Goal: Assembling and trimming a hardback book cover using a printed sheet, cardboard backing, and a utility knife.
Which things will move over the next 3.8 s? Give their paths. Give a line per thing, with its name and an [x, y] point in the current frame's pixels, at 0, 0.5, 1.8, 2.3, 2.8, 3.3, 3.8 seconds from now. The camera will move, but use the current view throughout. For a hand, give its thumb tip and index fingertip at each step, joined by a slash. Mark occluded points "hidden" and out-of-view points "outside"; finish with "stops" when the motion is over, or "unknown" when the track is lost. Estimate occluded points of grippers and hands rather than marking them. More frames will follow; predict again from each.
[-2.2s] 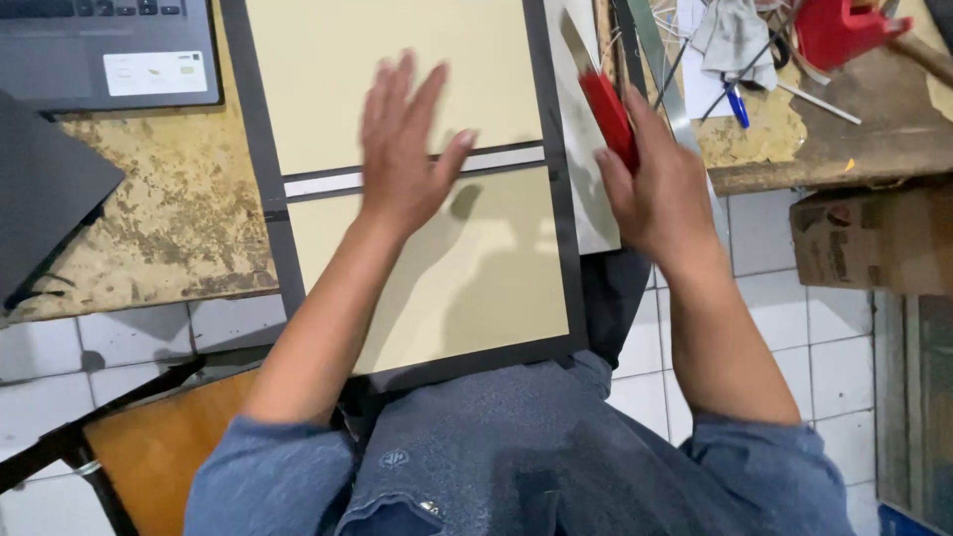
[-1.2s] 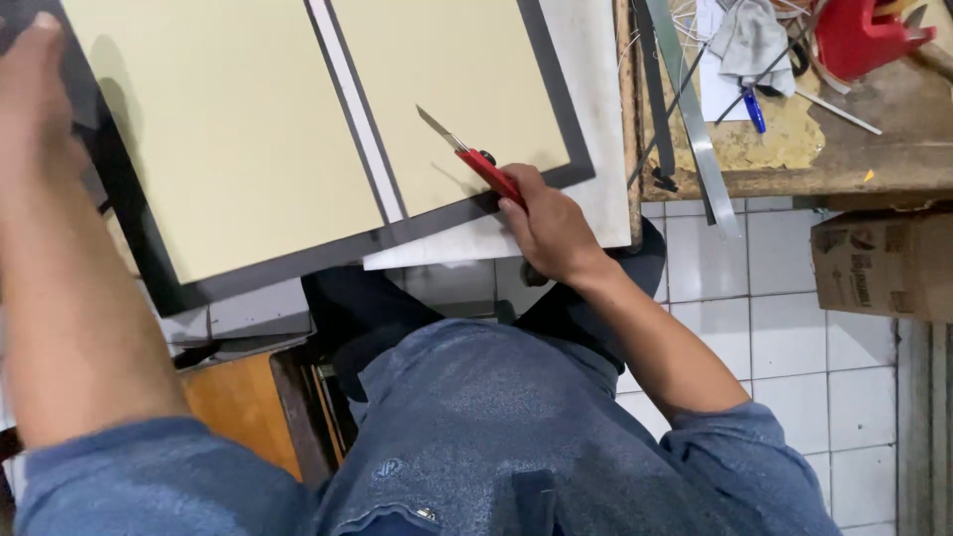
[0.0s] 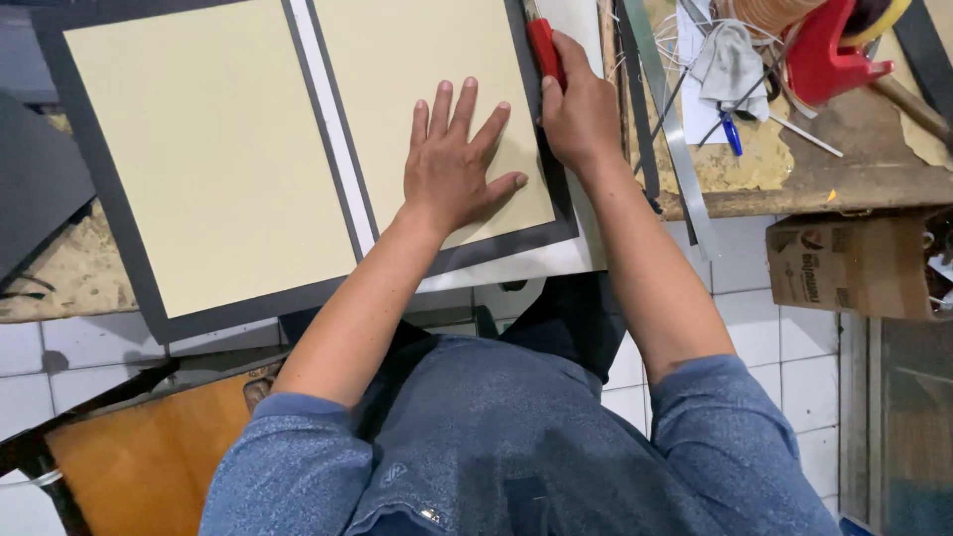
black hardback book cover with cream lining: [331, 127] [331, 127] [385, 100] [372, 82] [380, 76] [401, 179] [406, 183]
red utility knife: [542, 45] [539, 110] [502, 212] [539, 113] [575, 224] [596, 132] [537, 40]
left hand: [523, 174]/[505, 103] [523, 177]/[505, 105] [189, 41]/outside [508, 152]/[483, 84] [509, 151]/[487, 80] [519, 213]/[512, 163] [509, 133]/[499, 73]
right hand: [555, 83]/[557, 31] [556, 154]/[547, 101] [525, 246]/[527, 203] [559, 152]/[558, 105] [594, 273]/[586, 220] [607, 170]/[616, 122] [548, 72]/[548, 27]

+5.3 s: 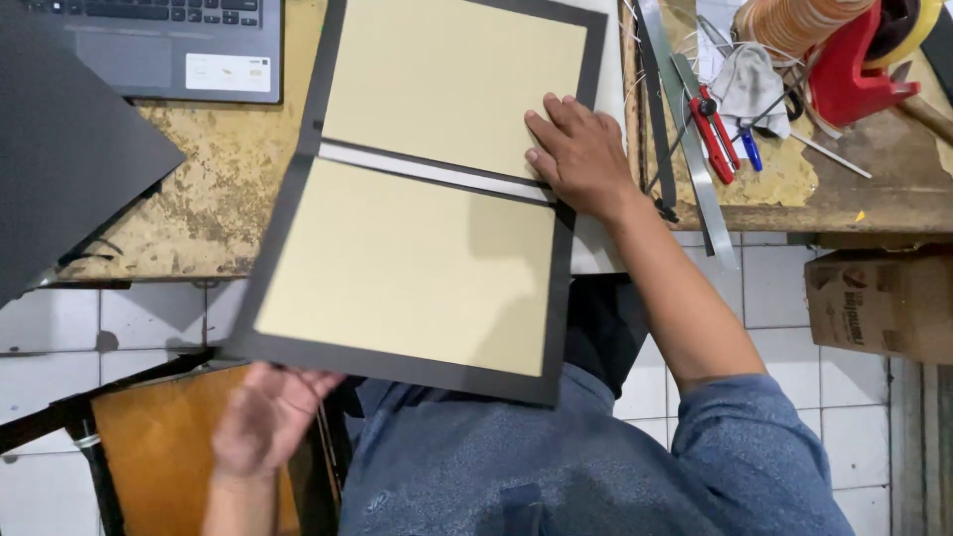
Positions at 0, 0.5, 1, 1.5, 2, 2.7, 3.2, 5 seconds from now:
black hardback book cover with cream lining: [436, 173] [460, 189] [542, 189] [551, 175] [570, 142] [572, 161] [591, 133] [483, 44]
left hand: [253, 389]/[297, 309] [303, 158]/[364, 91] [447, 206]/[418, 173] [482, 156]/[460, 139] [482, 151]/[463, 104] [384, 12]/[409, 14] [436, 91]/[441, 52] [134, 14]/[148, 56]
right hand: [531, 155]/[532, 118] [605, 178]/[559, 180] [620, 208]/[633, 201] [628, 208]/[639, 199] [651, 195]/[662, 172] [683, 202]/[700, 184] [620, 92]/[618, 103] [798, 57]/[807, 53]

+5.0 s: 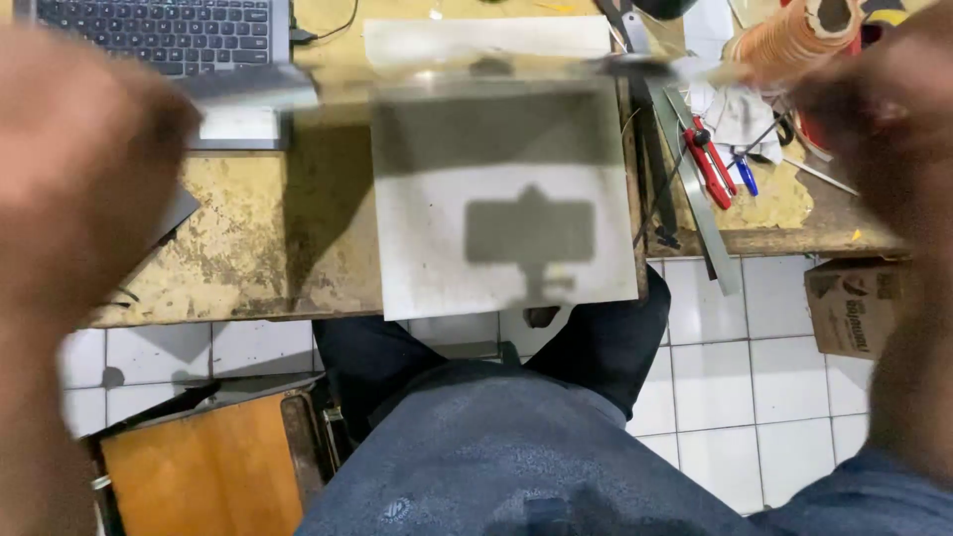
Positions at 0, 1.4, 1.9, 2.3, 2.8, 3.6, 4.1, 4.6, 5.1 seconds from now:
black hardback book cover with cream lining: [484, 74] [471, 144] stops
white cloth rag: [740, 119] hidden [598, 166] [597, 169] [592, 176] [630, 241] [576, 245] [544, 262] [528, 266]
thin black offcut strip: [756, 141] hidden [606, 191] [617, 188] [630, 185] [794, 205] stops
left hand: [137, 56]/[151, 96] [510, 223]/[522, 156] [518, 222]/[530, 154] [516, 219]/[529, 152] [570, 147]/[562, 128] [608, 229]/[606, 197] [517, 225]/[525, 166] [515, 232]/[525, 171] [516, 223]/[526, 169]

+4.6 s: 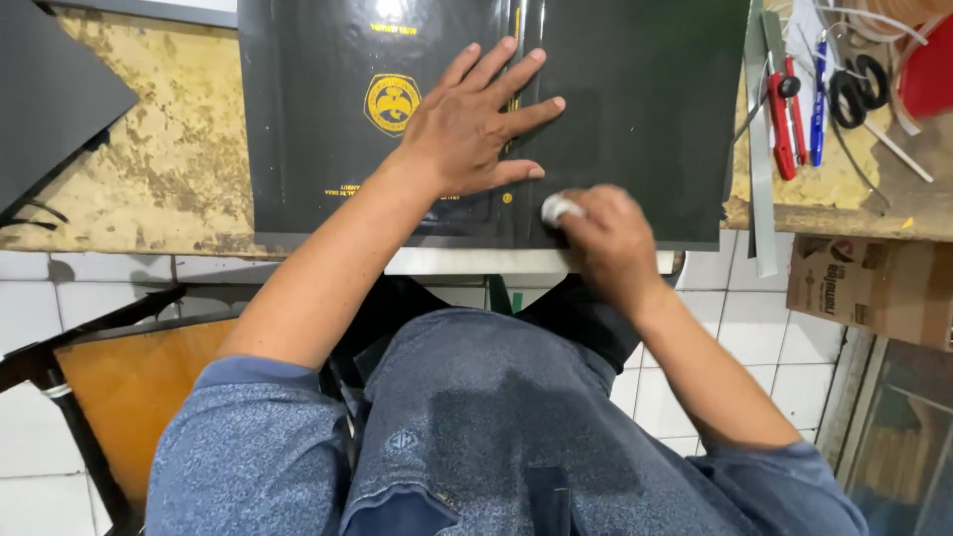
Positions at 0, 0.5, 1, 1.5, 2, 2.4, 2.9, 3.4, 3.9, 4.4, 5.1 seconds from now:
black hardback book cover with cream lining: [512, 60] [512, 60] [512, 60] [512, 60] [512, 60] [512, 60] [512, 60] [512, 60] [512, 60] [512, 60] [540, 54]
white cloth rag: [560, 210] [543, 214] [547, 212] [490, 223] [491, 221] outside outside outside [508, 20] [545, 21] [624, 2]
left hand: [536, 173]/[557, 99] [539, 162]/[559, 97] [536, 144]/[559, 99] [536, 144]/[560, 101] [465, 91]/[462, 16] [462, 121]/[449, 53] [462, 122]/[450, 50] [462, 123]/[448, 52] [456, 120]/[442, 48] [453, 115]/[438, 40] [557, 95]/[566, 22]
right hand: [561, 229]/[552, 215] [550, 227]/[541, 211] [551, 231]/[542, 218] [499, 234]/[484, 216] [504, 231]/[484, 210] outside outside [508, 16]/[511, 25] [516, 44]/[515, 45] [556, 48]/[546, 32] [625, 29]/[618, 38]

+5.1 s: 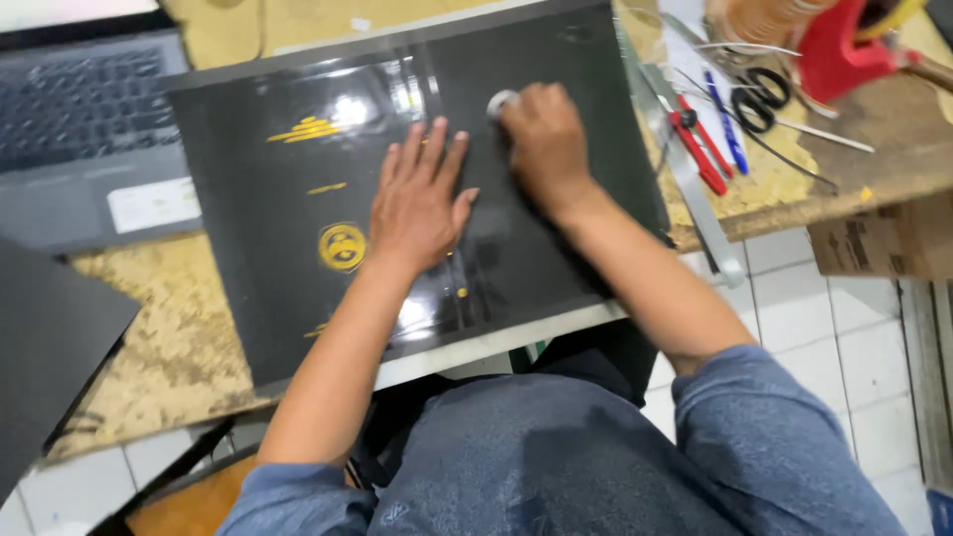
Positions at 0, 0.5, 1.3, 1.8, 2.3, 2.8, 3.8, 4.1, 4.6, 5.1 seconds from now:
black hardback book cover with cream lining: [439, 179] [427, 193] [415, 197] [415, 197] [416, 215] [415, 202] stops
white cloth rag: [503, 106] [545, 114] [524, 208] [527, 204] [501, 48] [367, 103] [577, 152] [563, 71] [592, 266] [589, 228]
left hand: [473, 191]/[461, 134] [461, 208]/[444, 152] [457, 210]/[435, 154] [457, 213]/[435, 157] [463, 217]/[436, 161] [460, 224]/[433, 175] [460, 218]/[439, 160] [459, 212]/[437, 156] stops
right hand: [512, 125]/[509, 133] [558, 134]/[552, 139] [535, 189]/[528, 185] [538, 207]/[532, 205] [507, 61]/[506, 69] [389, 111]/[374, 106] [584, 159]/[582, 163] [576, 99]/[570, 95] [598, 280]/[586, 266] [586, 251]/[574, 239]

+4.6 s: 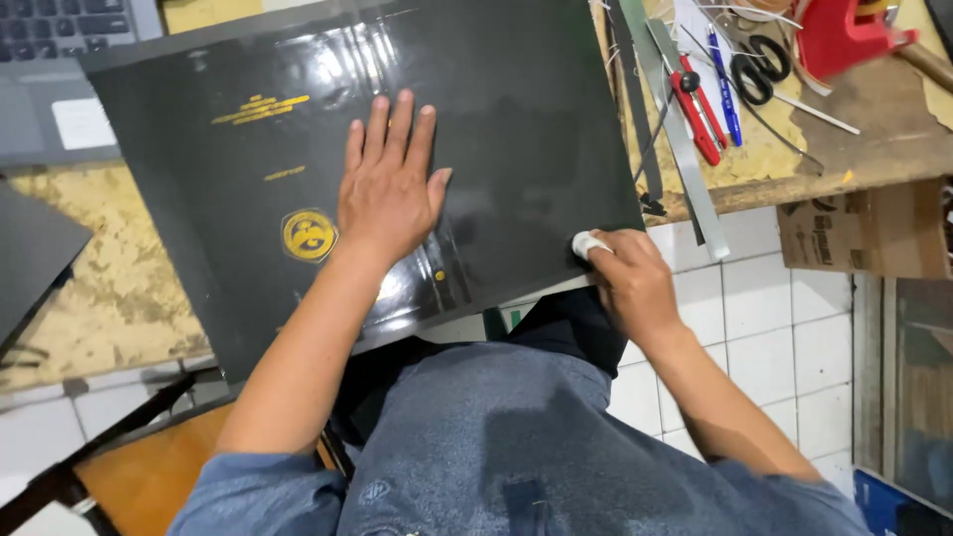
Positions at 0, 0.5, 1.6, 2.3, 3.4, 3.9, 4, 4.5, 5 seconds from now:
black hardback book cover with cream lining: [402, 156] [402, 156] [402, 156] [424, 162] [538, 131] [570, 145] [561, 146] stops
white cloth rag: [590, 246] [591, 204] [418, 10] [648, 132] [784, 125] [542, 219] [545, 172] [520, 23] [430, 28]
left hand: [449, 169]/[427, 105] [449, 173]/[428, 111] [483, 161]/[463, 93] [257, 169]/[198, 126] [324, 173]/[268, 127] [460, 212]/[437, 140] [455, 219]/[431, 147] [445, 212]/[417, 138] [444, 212]/[416, 137]
right hand: [593, 260]/[583, 245] [585, 229]/[574, 215] [448, 10]/[427, 3] [661, 109]/[667, 114] [743, 115]/[788, 69] [548, 223]/[548, 203] [548, 190]/[545, 180] [527, 42]/[512, 26] [437, 37]/[427, 27]

